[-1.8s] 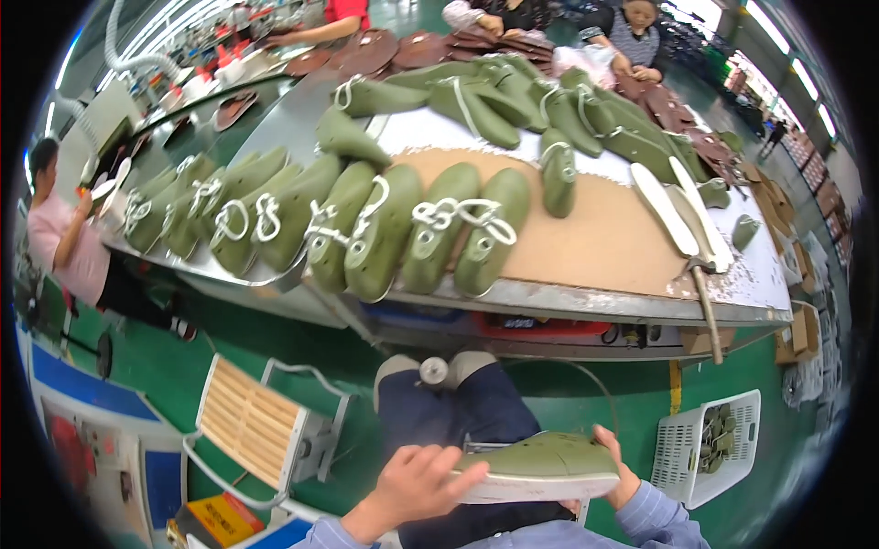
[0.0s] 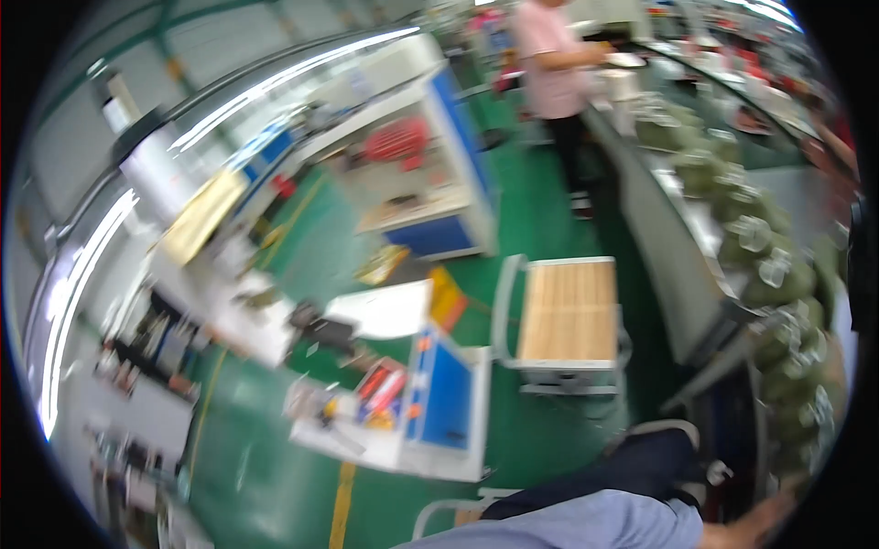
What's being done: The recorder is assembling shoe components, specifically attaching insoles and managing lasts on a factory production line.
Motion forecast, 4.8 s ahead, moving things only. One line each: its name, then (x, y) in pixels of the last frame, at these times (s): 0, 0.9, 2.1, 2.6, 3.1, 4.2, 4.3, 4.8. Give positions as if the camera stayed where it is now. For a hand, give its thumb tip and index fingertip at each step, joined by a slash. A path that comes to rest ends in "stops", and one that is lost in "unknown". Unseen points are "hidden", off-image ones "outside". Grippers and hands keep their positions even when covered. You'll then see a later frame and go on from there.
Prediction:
green shoe last with white cord: hidden hidden (717, 465) (628, 484) (647, 496) stops
white insole: hidden hidden (684, 490) (636, 482) (647, 494) (645, 497) (646, 496) (641, 501)
yellow pneumatic staple gun: hidden hidden hidden hidden (607, 538) outside outside (622, 529)

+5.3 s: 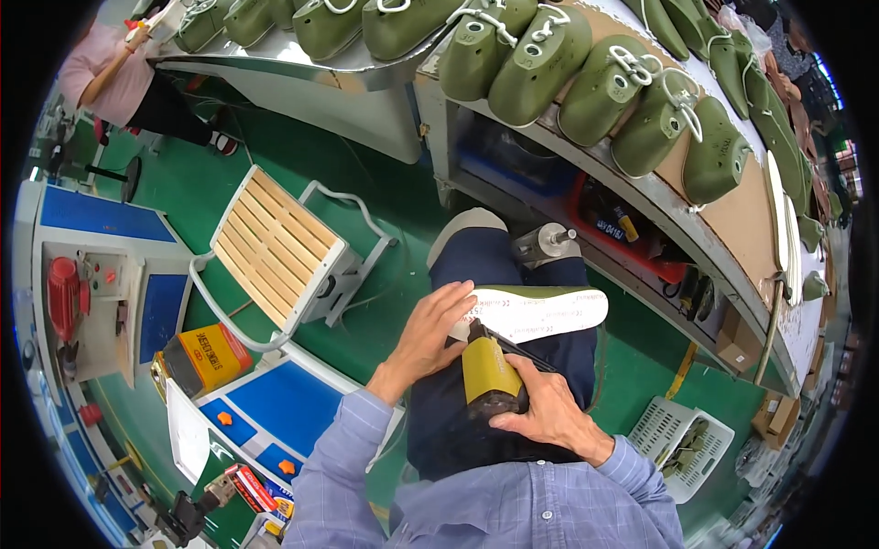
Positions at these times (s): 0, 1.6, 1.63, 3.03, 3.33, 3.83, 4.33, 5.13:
green shoe last with white cord: (525, 299) (733, 192) stops
green shoe last with white cord: (647, 12) (647, 12) (647, 12) (647, 12) (647, 12) (632, 22) (633, 25) (520, 231)
white insole: hidden (789, 216) (789, 216) (782, 224) (780, 210) (782, 218) (782, 215) (563, 200)
yellow pneumatic staple gun: (492, 376) (582, 398) (582, 398) hidden hidden hidden hidden hidden
left hand: (463, 342)/(475, 299) (544, 375)/(560, 342) (540, 374)/(553, 340) (500, 18)/outside outside (621, 35)/(626, 8) (610, 45)/(645, 11) (545, 277)/(500, 210)
right hand: (488, 426)/(507, 359) (744, 216)/(748, 210) (755, 220)/(762, 216) (742, 240)/(747, 231) (739, 237)/(735, 226) (740, 243)/(734, 235) (740, 238)/(740, 225) (559, 350)/(596, 249)

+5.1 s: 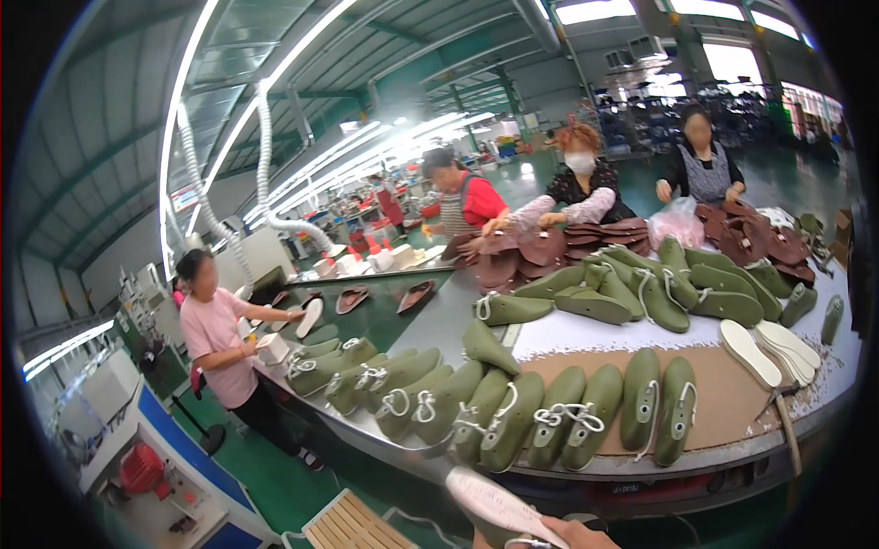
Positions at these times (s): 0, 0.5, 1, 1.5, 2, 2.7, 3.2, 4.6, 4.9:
green shoe last with white cord: (501, 523) (520, 547) outside outside outside outside outside (668, 527) (722, 413)
white insole: (504, 505) (521, 537) outside outside outside outside outside (639, 536) hidden
yellow pneumatic staple gun: hidden hidden outside outside (625, 548) outside outside outside outside
left hand: (520, 540)/(502, 515) outside/(543, 539) outside/(563, 536) outside/(560, 540) outside/(566, 539) outside/(544, 547) outside outside/(541, 542) outside
right hand: outside/(549, 519) outside outside outside outside outside outside outside/(679, 543) (724, 442)/(745, 413)

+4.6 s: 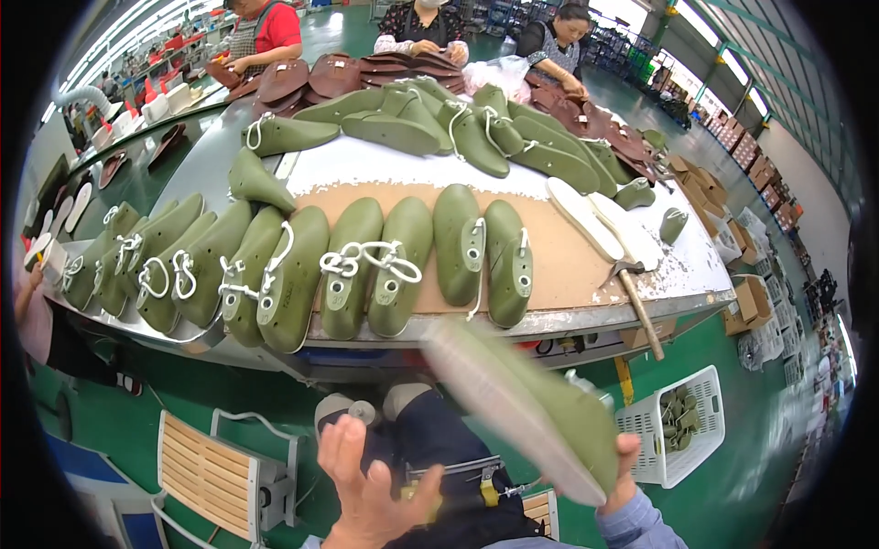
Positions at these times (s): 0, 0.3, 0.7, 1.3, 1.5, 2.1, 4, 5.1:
green shoe last with white cord: (536, 405) (565, 273) (549, 268) stops
green shoe last with white cord: (258, 181) (258, 181) (258, 181) (258, 181) (258, 181) (258, 181) (343, 417) (382, 459)
white insole: (625, 231) (625, 231) (625, 231) (619, 221) (622, 214) (625, 232) (373, 407) (379, 460)
yellow pneumatic staple gun: (439, 494) (437, 497) (442, 493) (443, 485) (446, 480) (483, 448) hidden hidden
left hand: (428, 477)/(392, 462) (437, 503)/(414, 473) (438, 494)/(421, 463) (430, 496)/(410, 465) (436, 490)/(420, 455) (420, 365)/(419, 318) (348, 446)/(331, 413) (437, 452)/(418, 418)
right hand: (620, 438)/(553, 422) (573, 306)/(592, 278) (638, 242)/(635, 244) (639, 244)/(649, 234) (643, 245)/(655, 231) (609, 284)/(614, 270) (422, 432)/(388, 445) (438, 440)/(424, 413)

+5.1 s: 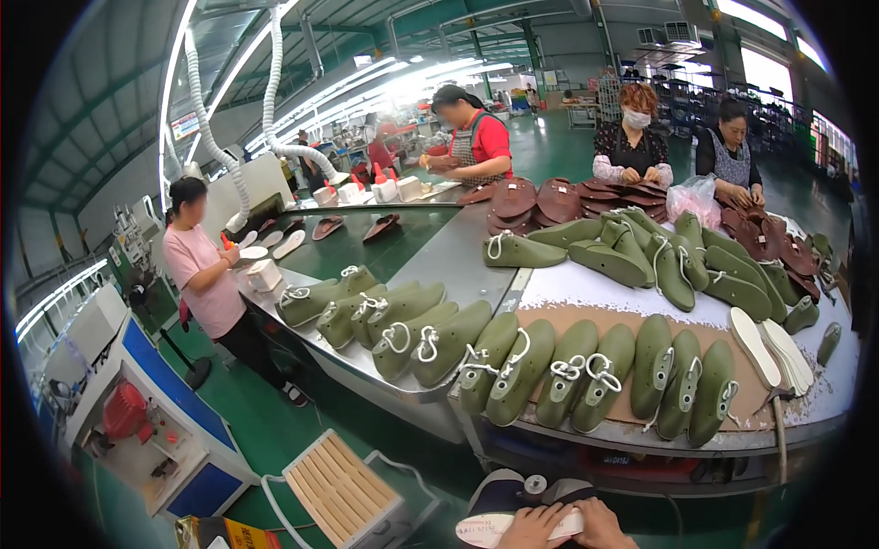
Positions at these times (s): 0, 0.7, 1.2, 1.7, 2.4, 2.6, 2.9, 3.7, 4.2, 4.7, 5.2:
green shoe last with white cord: (519, 530) (532, 521) (531, 518) (530, 517) (530, 510) (523, 510) (522, 509) outside (777, 414) (746, 391) (738, 394)
white insole: (519, 527) (523, 525) (521, 524) (520, 526) (535, 525) (534, 525) (537, 525) outside hidden hidden hidden
yellow pneumatic staple gun: hidden outside (612, 548) (585, 542) outside outside outside outside outside outside outside
left hand: (567, 538)/(568, 506) (552, 540)/(560, 506) (549, 539)/(559, 504) (549, 541)/(563, 504) outside/(491, 514) outside/(491, 511) outside/(494, 510) (531, 548)/(540, 532) (551, 540)/(548, 506) outside/(555, 547) outside
right hand: (572, 531)/(573, 504) outside outside outside/(586, 548) outside outside outside outside (758, 472)/(778, 437) (735, 431)/(755, 409) (722, 441)/(745, 424)

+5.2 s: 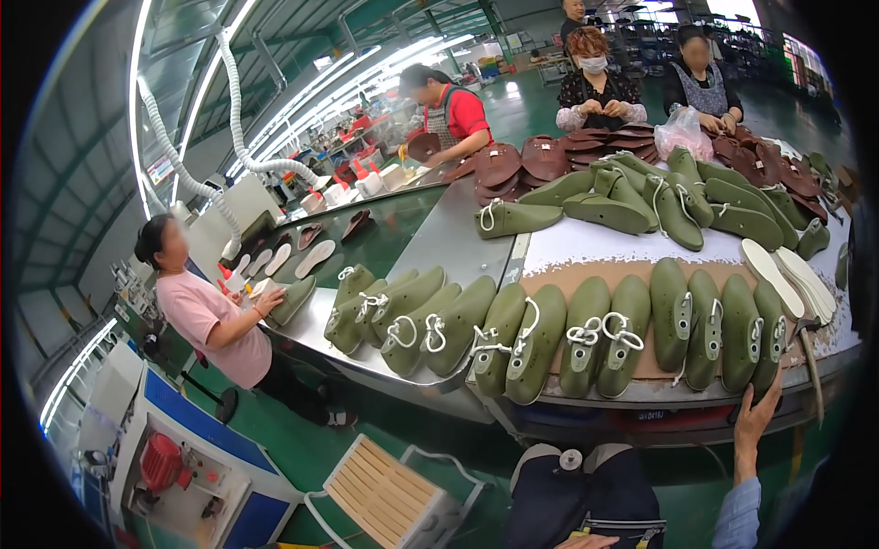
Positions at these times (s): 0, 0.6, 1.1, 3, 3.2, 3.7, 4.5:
green shoe last with white cord: (352, 290) (352, 290) (352, 290) (362, 301) (359, 301) (314, 300) (311, 282)
yellow pneumatic staple gun: (604, 537) (606, 547) (797, 442) hidden hidden hidden hidden
left hand: (604, 548)/(612, 542) (580, 545)/(587, 541) (531, 534)/(534, 531) (367, 325)/(349, 312) (367, 325)/(349, 312) (320, 315)/(301, 309) (327, 313)/(323, 295)
right hand: (757, 387)/(779, 366) outside/(596, 548) (787, 475)/(796, 446) (749, 257)/(746, 261) (736, 295)/(742, 298) (783, 404)/(782, 423) (640, 389)/(646, 391)

